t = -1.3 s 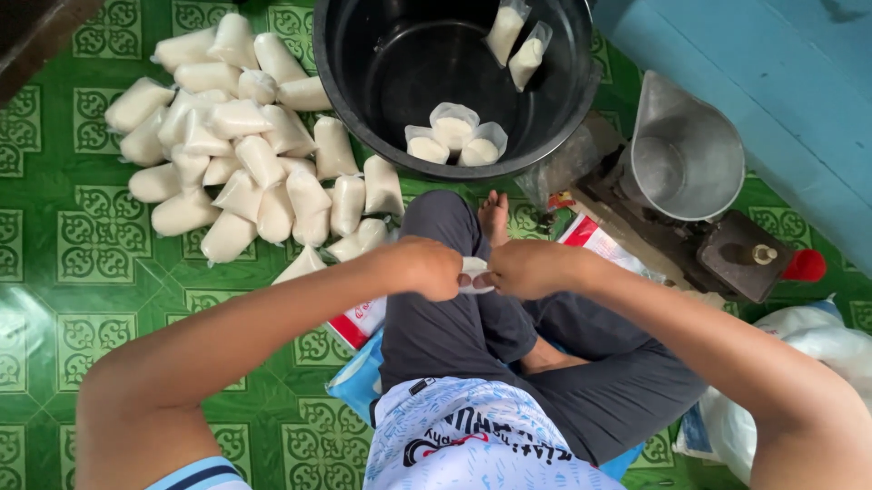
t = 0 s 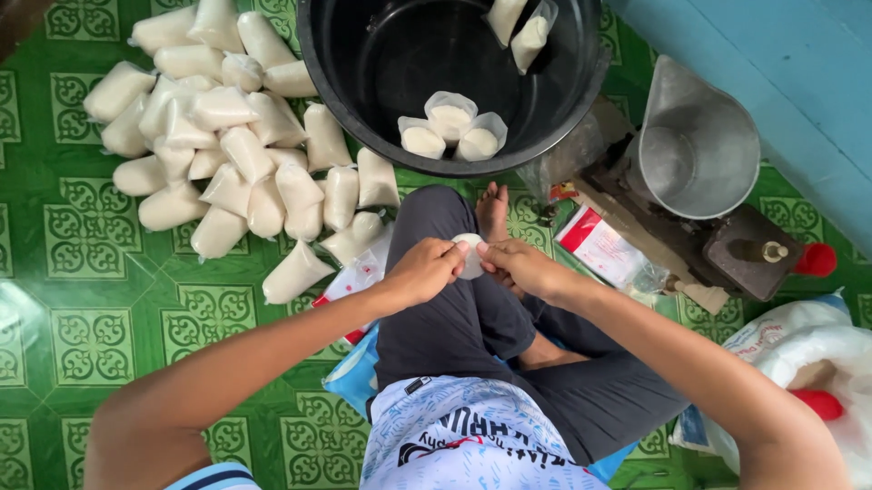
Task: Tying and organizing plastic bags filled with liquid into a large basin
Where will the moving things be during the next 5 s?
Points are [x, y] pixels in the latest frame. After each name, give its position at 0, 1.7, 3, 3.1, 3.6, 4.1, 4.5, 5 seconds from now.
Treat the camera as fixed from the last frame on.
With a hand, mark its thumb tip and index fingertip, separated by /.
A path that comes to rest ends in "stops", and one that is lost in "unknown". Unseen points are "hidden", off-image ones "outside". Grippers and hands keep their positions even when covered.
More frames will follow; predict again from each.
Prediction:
small plastic bag with white filling: [467, 256] hidden [574, 349] [583, 347] [619, 330] [662, 225] outside [502, 273]
left hand: [462, 244]/[456, 278] [698, 349]/[676, 348] [559, 316]/[524, 313] [568, 306]/[535, 313] [566, 314]/[547, 318] [649, 215]/[617, 223] outside/[731, 468] [491, 279]/[465, 285]
right hand: [480, 248]/[494, 273] [702, 340]/[671, 335] [656, 340]/[664, 339] [647, 323]/[674, 345] [640, 324]/[659, 337] [632, 248]/[623, 274] [716, 371]/[734, 358] [524, 282]/[541, 285]

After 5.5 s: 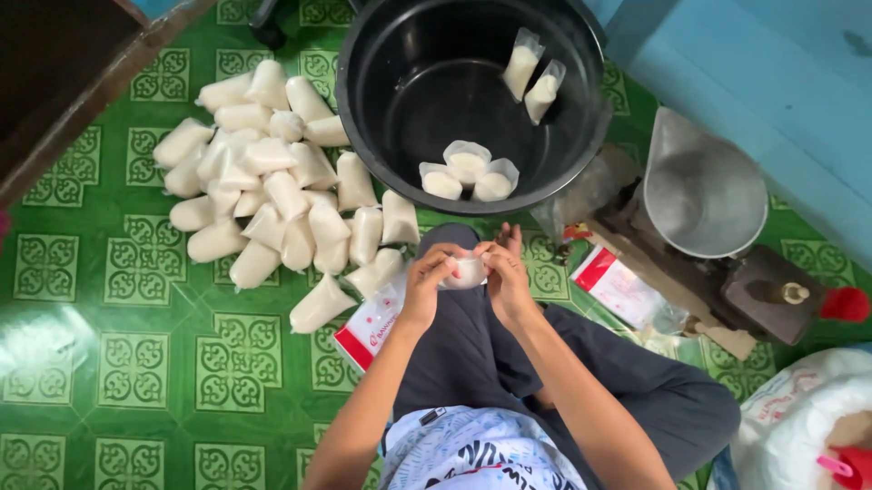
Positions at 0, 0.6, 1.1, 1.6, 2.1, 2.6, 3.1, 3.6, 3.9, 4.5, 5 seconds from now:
left hand: [454, 262]/[456, 282] [458, 269]/[457, 268] [457, 267]/[453, 262] [462, 273]/[460, 265] [461, 270]/[460, 269] [452, 272]/[458, 273] [456, 283]/[450, 266] [456, 285]/[443, 264] [455, 283]/[444, 265] [456, 281]/[455, 268] [451, 274]/[459, 268]
right hand: [485, 256]/[488, 272] [473, 270]/[467, 262] [470, 263]/[472, 255] [467, 269]/[472, 257] [473, 263]/[472, 261] [468, 268]/[464, 261] [463, 267]/[458, 260] [465, 274]/[457, 269] [461, 274]/[457, 271] [458, 289]/[466, 289] [463, 274]/[466, 273]

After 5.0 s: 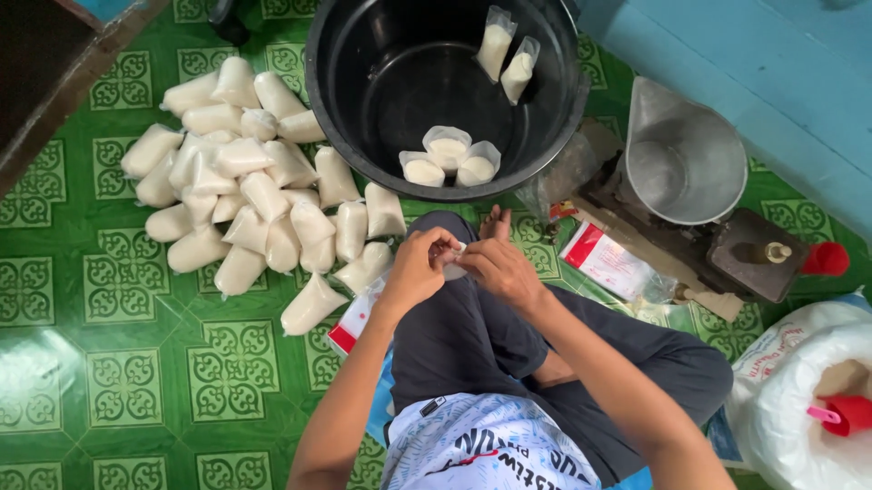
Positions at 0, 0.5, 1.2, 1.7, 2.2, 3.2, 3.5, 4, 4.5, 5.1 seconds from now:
left hand: [448, 257]/[456, 250] [434, 242]/[439, 242] [453, 251]/[443, 250] [449, 237]/[443, 251] [457, 268]/[443, 262] [448, 257]/[448, 267] [443, 258]/[440, 270] [455, 253]/[445, 261] [452, 258]/[445, 259] [452, 260]/[449, 266]
right hand: [461, 256]/[464, 254] [463, 243]/[471, 263] [468, 253]/[462, 258] [454, 245]/[459, 261] [470, 254]/[471, 262] [465, 242]/[467, 250] [465, 236]/[465, 246] [466, 249]/[464, 248] [462, 242]/[444, 249] [465, 249]/[460, 246]

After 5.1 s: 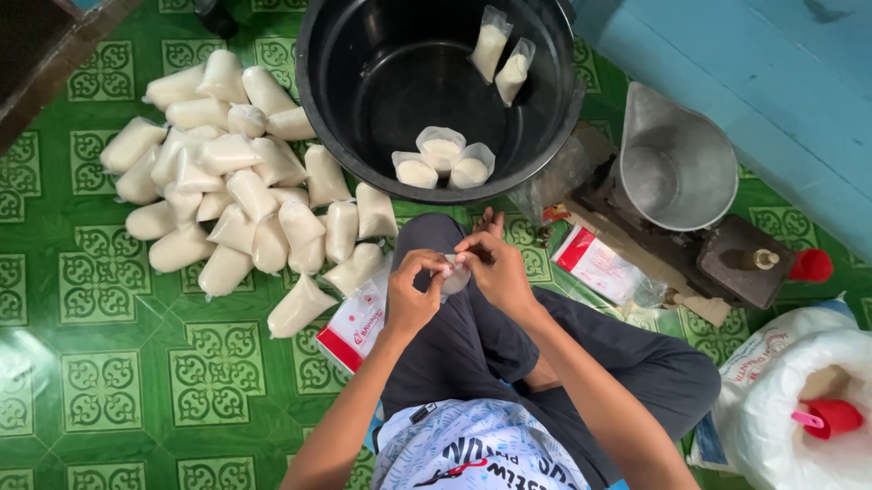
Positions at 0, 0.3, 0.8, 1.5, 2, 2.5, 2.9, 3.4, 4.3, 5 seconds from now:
left hand: [450, 264]/[446, 271] [443, 259]/[438, 268] [449, 261]/[445, 271] [448, 256]/[446, 265] [444, 255]/[438, 263] [447, 257]/[445, 261] [447, 269]/[439, 255] [439, 266]/[436, 230] [437, 270]/[427, 236] [445, 263]/[449, 260]

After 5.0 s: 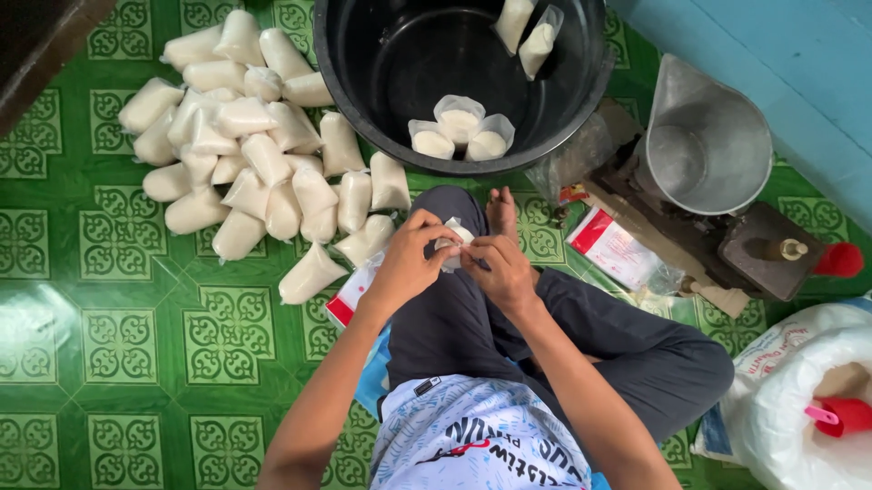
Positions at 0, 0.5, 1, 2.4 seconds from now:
small plastic bag with white filling: [454, 244] [455, 245] [452, 244] [439, 285]
left hand: [454, 247]/[458, 244] [452, 239]/[445, 244] [456, 243]/[441, 241] [391, 278]/[381, 241]
right hand: [464, 248]/[470, 250] [461, 251]/[466, 252] [455, 267]/[457, 253] [428, 314]/[448, 258]

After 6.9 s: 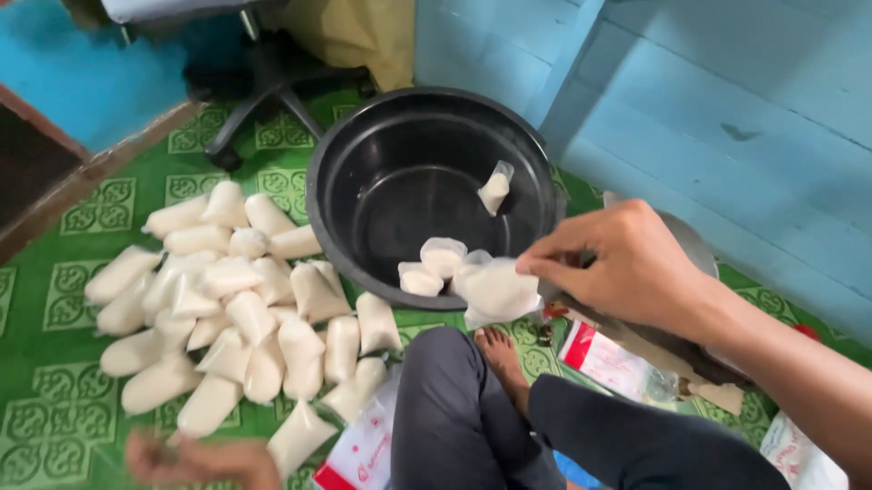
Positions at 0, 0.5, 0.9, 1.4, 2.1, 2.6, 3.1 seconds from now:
small plastic bag with white filling: [499, 291] [520, 454] outside outside outside outside outside
left hand: [179, 444]/[147, 433] outside/[538, 415] outside/[536, 443] outside/[557, 479] outside outside/[584, 482] outside
right hand: [537, 268]/[528, 259] [569, 449]/[564, 436] outside/[638, 471] outside outside/[586, 486] [548, 459]/[590, 459] [569, 480]/[624, 462]

